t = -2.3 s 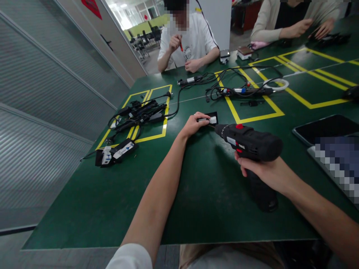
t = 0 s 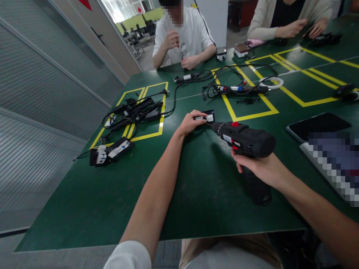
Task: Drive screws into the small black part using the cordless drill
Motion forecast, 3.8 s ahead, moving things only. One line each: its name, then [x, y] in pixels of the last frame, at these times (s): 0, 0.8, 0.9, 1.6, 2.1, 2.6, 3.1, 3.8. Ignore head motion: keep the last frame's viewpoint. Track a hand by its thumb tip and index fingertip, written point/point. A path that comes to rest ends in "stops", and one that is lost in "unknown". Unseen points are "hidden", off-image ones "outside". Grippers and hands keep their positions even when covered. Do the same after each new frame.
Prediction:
black and red cordless drill: [248, 144] [248, 144] [248, 144] [249, 144] [248, 146] [247, 146] [246, 145] [215, 159]
right hand: [233, 158]/[232, 159] [234, 158]/[232, 159] [233, 157]/[232, 159] [233, 157]/[232, 157] [233, 159]/[233, 162] [232, 158]/[232, 160] [232, 157]/[229, 155] [221, 176]/[220, 145]

